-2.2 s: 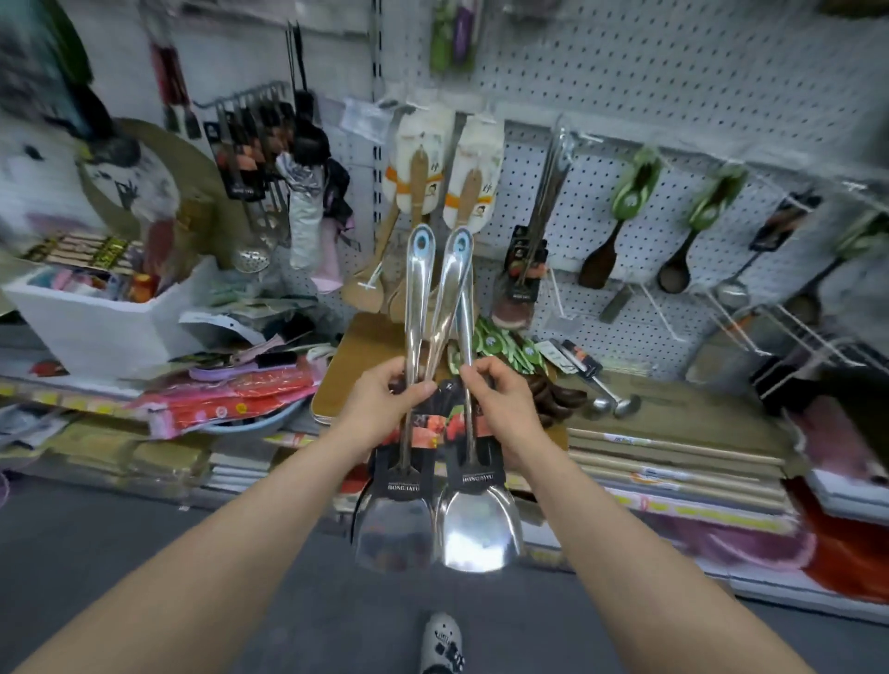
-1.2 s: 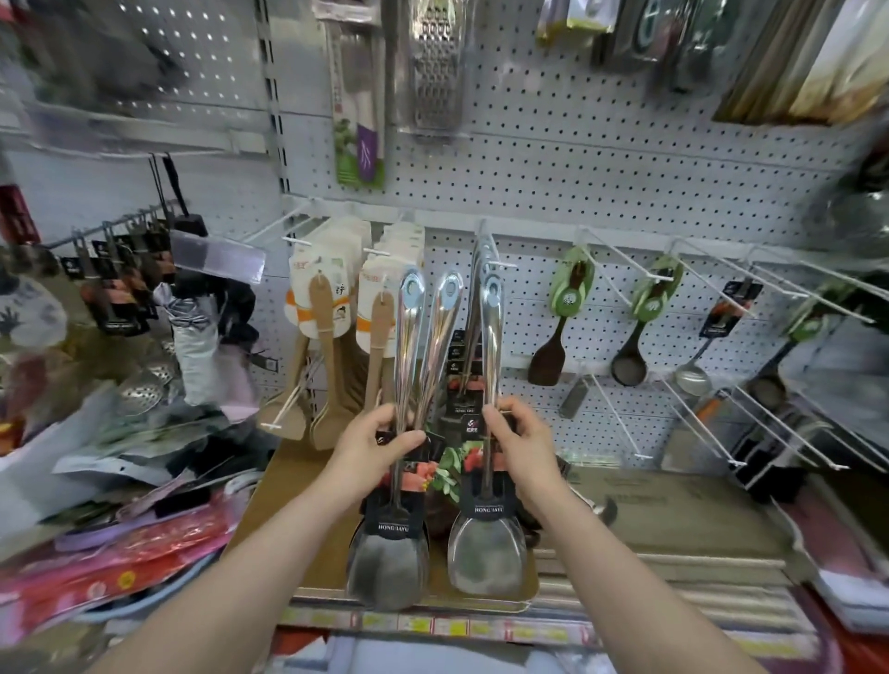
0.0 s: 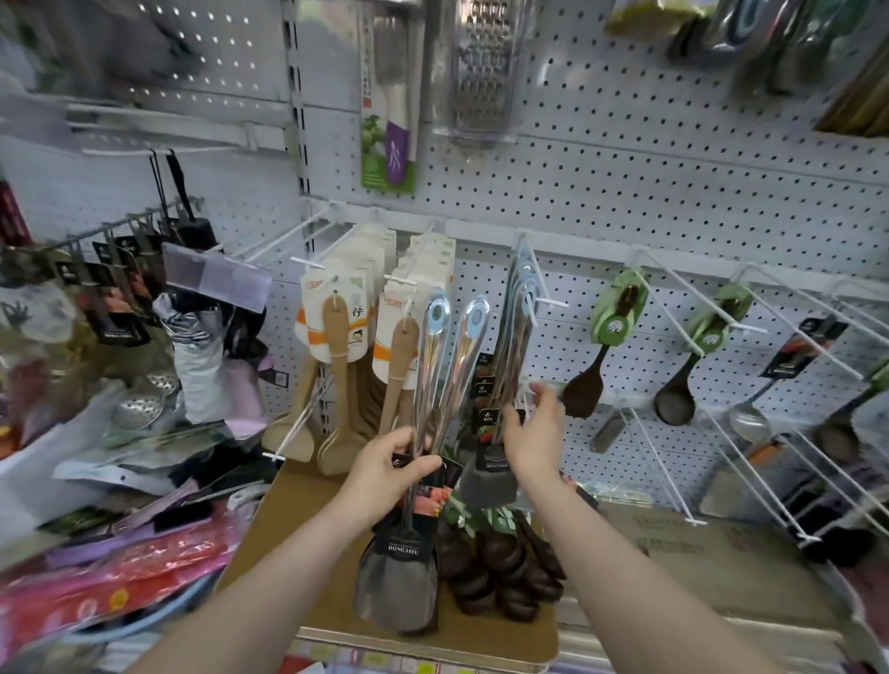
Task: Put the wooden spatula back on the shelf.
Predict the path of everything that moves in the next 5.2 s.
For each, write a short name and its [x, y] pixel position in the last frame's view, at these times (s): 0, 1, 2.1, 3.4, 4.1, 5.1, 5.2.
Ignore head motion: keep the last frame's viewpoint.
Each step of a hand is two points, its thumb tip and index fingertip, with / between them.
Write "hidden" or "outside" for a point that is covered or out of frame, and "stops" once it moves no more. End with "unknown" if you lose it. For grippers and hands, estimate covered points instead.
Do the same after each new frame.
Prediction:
steel spatula with black label: [438, 438] [488, 459] [544, 400] hidden [539, 413] stops
steel spatula with black label: [413, 479] [444, 510] [446, 487] [494, 414] [501, 432] stops
left hand: [437, 460]/[433, 456] [452, 459]/[475, 468] [457, 460]/[471, 473] [492, 418]/[500, 412] [428, 563]/[437, 538] [410, 569]/[403, 543] [410, 560]/[406, 538]
right hand: [506, 401]/[521, 387] [504, 371]/[494, 393] [523, 350]/[532, 362] [517, 340]/[519, 359] [472, 556]/[467, 550] [427, 545]/[425, 533] [419, 545]/[421, 533]

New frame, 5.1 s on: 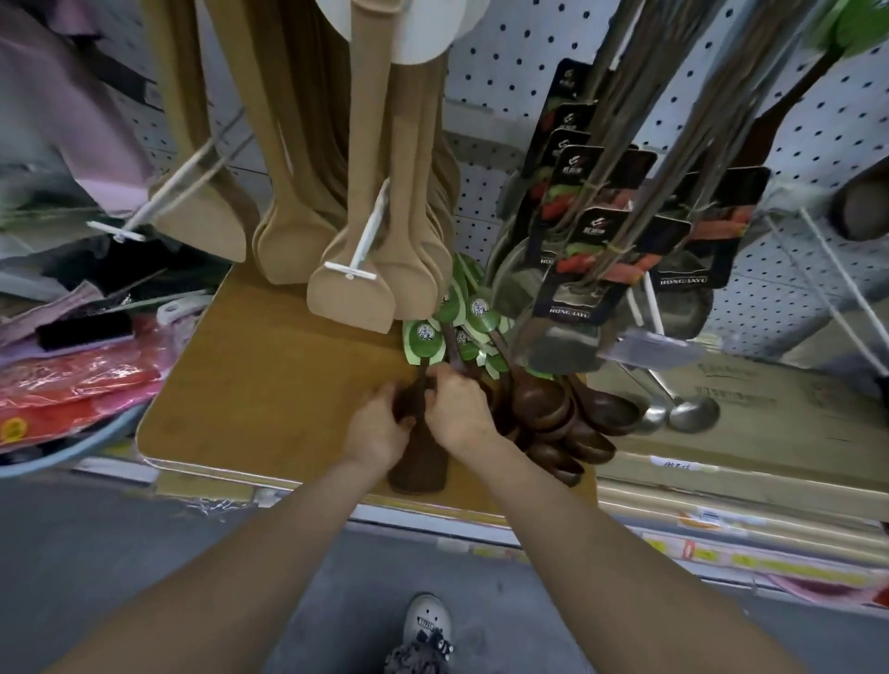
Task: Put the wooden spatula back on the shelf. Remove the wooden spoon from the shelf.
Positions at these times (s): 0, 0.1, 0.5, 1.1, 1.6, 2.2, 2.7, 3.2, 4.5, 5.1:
dark wooden spatula with green label: [421, 417] [421, 423] [399, 424] [351, 448] [356, 463] [320, 505] [477, 649] outside outside outside
dark wooden spatula with green label: hidden hidden hidden [328, 461] [321, 450] [281, 521] [390, 625] outside [838, 288] [845, 323]
left hand: [410, 416]/[400, 382] [409, 405]/[405, 377] [378, 409]/[381, 387] [322, 436]/[318, 427] [334, 459]/[344, 445] [293, 515]/[263, 499] outside/[444, 609] outside outside outside
right hand: [434, 391]/[431, 375] [423, 389]/[426, 373] [399, 397]/[403, 383] [334, 442]/[345, 412] [341, 452]/[349, 430] [287, 533]/[307, 461] outside/[458, 575] outside outside outside

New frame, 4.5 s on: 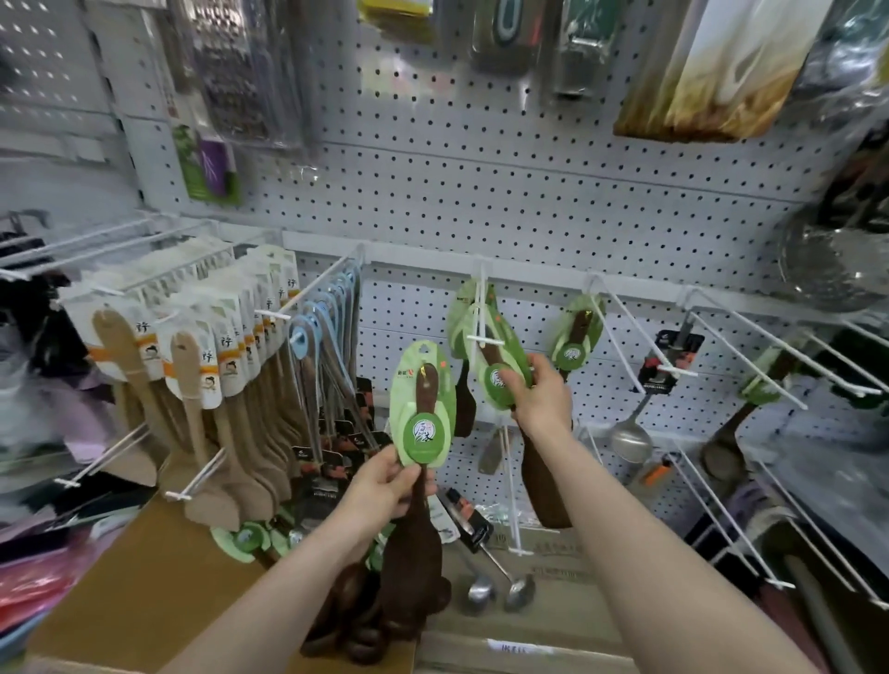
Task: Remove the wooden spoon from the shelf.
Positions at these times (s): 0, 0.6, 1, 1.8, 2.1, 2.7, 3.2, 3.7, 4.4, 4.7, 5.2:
dark wooden spatula with green label: [525, 424] [502, 395] [498, 375] stops
dark wooden spatula with green label: [420, 486] [429, 505] [449, 495] [459, 431] [467, 417] stops
dark wooden spoon with green label: hidden hidden hidden hidden hidden [240, 555] [240, 555] [239, 560] [178, 597] [183, 593] [189, 609]
left hand: [416, 466]/[428, 453] [427, 497]/[442, 477] [445, 491]/[461, 476] [446, 443]/[452, 433] [410, 495]/[421, 482] [224, 597]/[236, 587] [266, 594]/[264, 583] [272, 607]/[270, 585] [190, 643]/[194, 630] [209, 615]/[187, 614] [240, 616]/[230, 615]
right hand: [499, 364]/[513, 361] [491, 408]/[476, 421] [487, 394]/[481, 416] [496, 380]/[482, 398] [465, 462]/[471, 453] [329, 603]/[326, 593] [320, 580]/[340, 554] [342, 598]/[350, 560] [281, 607]/[307, 569] [282, 594]/[297, 572] [250, 612]/[285, 599]

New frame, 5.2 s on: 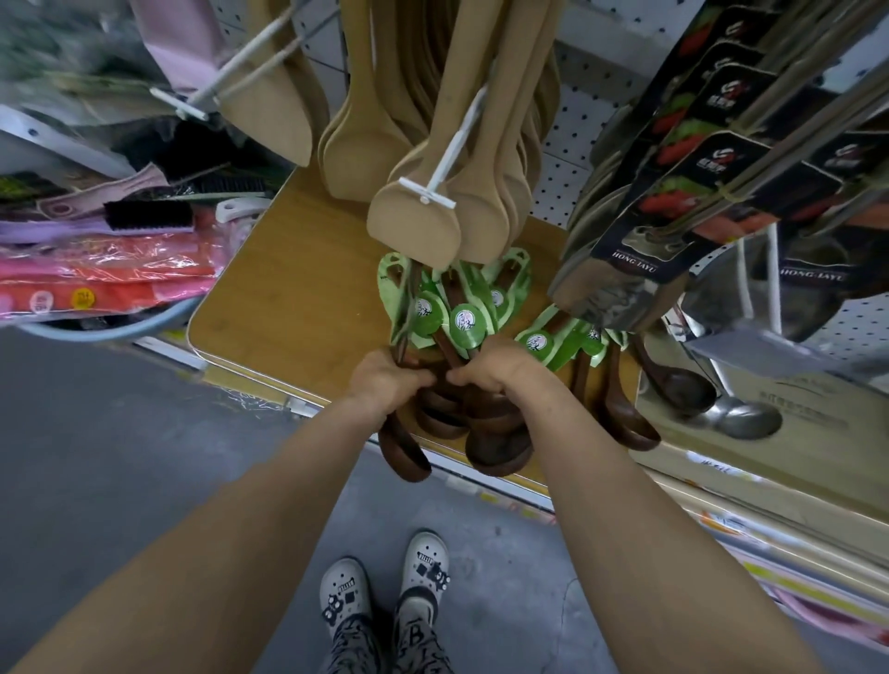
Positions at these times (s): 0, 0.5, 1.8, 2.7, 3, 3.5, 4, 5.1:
dark wooden spoon with green label: [479, 359] [415, 362] [274, 347] hidden hidden hidden hidden hidden
dark wooden spoon with green label: [447, 354] [398, 343] [293, 333] [56, 394] [23, 461] [100, 497] hidden outside
dark wooden spoon with green label: hidden hidden [274, 354] outside outside outside outside outside
dark wooden spoon with green label: [397, 368] [314, 385] [216, 372] outside outside hidden hidden hidden
left hand: [434, 373]/[422, 369] [353, 403]/[357, 390] [302, 370]/[301, 354] [51, 433]/[118, 379] [19, 518]/[101, 451] [29, 608]/[194, 450] unknown
right hand: [448, 373]/[480, 363] [388, 368]/[417, 369] [301, 362]/[322, 347] [185, 436]/[165, 458] [147, 506]/[137, 518] [189, 546]/[351, 349] unknown

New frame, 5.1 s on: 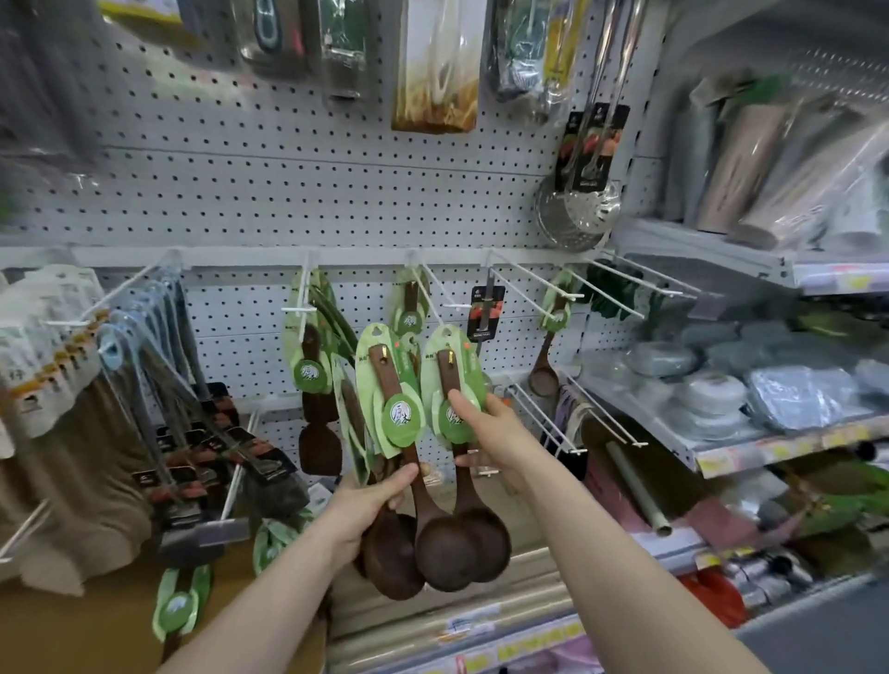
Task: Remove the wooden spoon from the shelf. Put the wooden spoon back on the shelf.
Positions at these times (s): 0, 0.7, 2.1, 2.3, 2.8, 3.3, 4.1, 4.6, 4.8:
dark wooden spoon with green label: [461, 452] [462, 364] [438, 332] stops
dark wooden spoon with green label: [413, 466] [404, 426] [436, 452] [454, 442] [454, 441] [433, 389] [424, 333] stops
dark wooden spoon with green label: [378, 472] [369, 447] [390, 480] [384, 471] [384, 474] [376, 460] [431, 479] [432, 455] [412, 447]
dark wooden spoon with green label: [358, 452] [354, 425] [371, 462] [355, 456] [347, 466] [342, 445] [401, 476] [393, 492] [354, 494]
left hand: [416, 468]/[418, 477] [407, 430]/[410, 440] [423, 463]/[414, 469] [405, 455]/[409, 461] [394, 459]/[398, 458] [391, 447]/[390, 450] [443, 486]/[441, 487] [429, 517]/[420, 494] [395, 512]/[391, 491]
right hand: [449, 391]/[454, 390] [440, 337]/[452, 345] [411, 416]/[424, 403] [440, 402]/[449, 393] [446, 403]/[453, 396] [426, 362]/[435, 356] [444, 363]/[438, 382] [454, 339]/[455, 364] [450, 347]/[445, 369]

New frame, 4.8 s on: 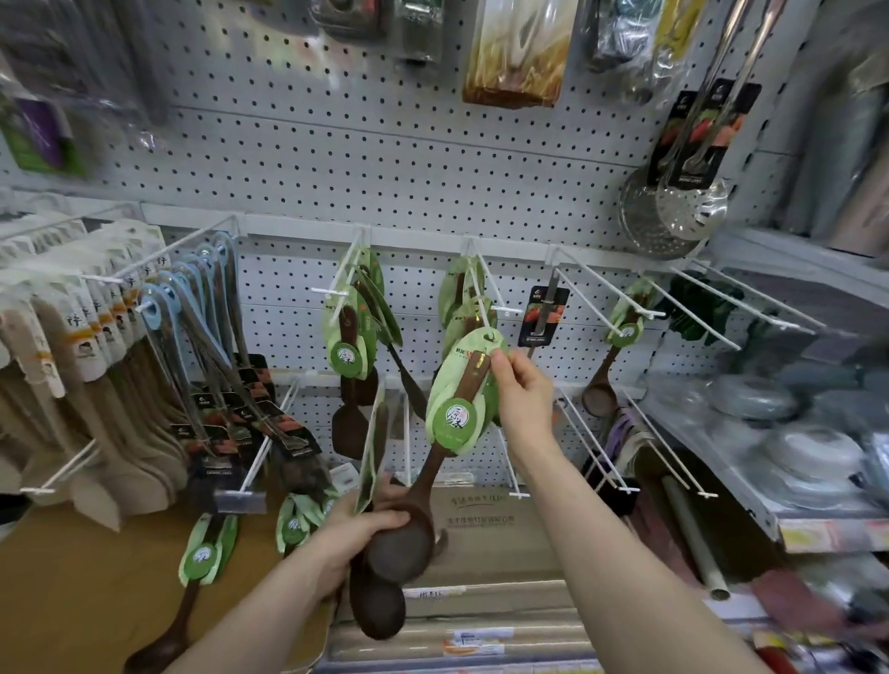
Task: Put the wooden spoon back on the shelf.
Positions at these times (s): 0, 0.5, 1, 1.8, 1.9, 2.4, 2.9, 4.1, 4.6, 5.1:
dark wooden spoon with green label: [439, 452] [424, 393] stops
dark wooden spoon with green label: [369, 493] [335, 459] [352, 474] [463, 464] [464, 458] [463, 429] [473, 413] [473, 413] hidden hidden
dark wooden ladle with green label: [192, 591] [192, 591] [192, 591] [192, 591] [192, 591] [192, 591] [192, 591] [192, 591] [188, 598] [234, 581]
left hand: [408, 522]/[408, 498] [369, 465]/[366, 452] [382, 469]/[385, 478] [462, 467]/[474, 457] [463, 460]/[474, 449] [463, 428]/[470, 416] [418, 469]/[423, 447] [128, 630]/[126, 603] [173, 624]/[169, 603] [232, 599]/[231, 569]
right hand: [494, 352]/[485, 376] [485, 324]/[469, 333] [456, 395]/[454, 400] [502, 358]/[499, 360] [500, 352]/[497, 355] [488, 331]/[486, 338] [493, 399]/[497, 401] [259, 588]/[252, 584] [330, 547]/[340, 531] [349, 543]/[355, 532]

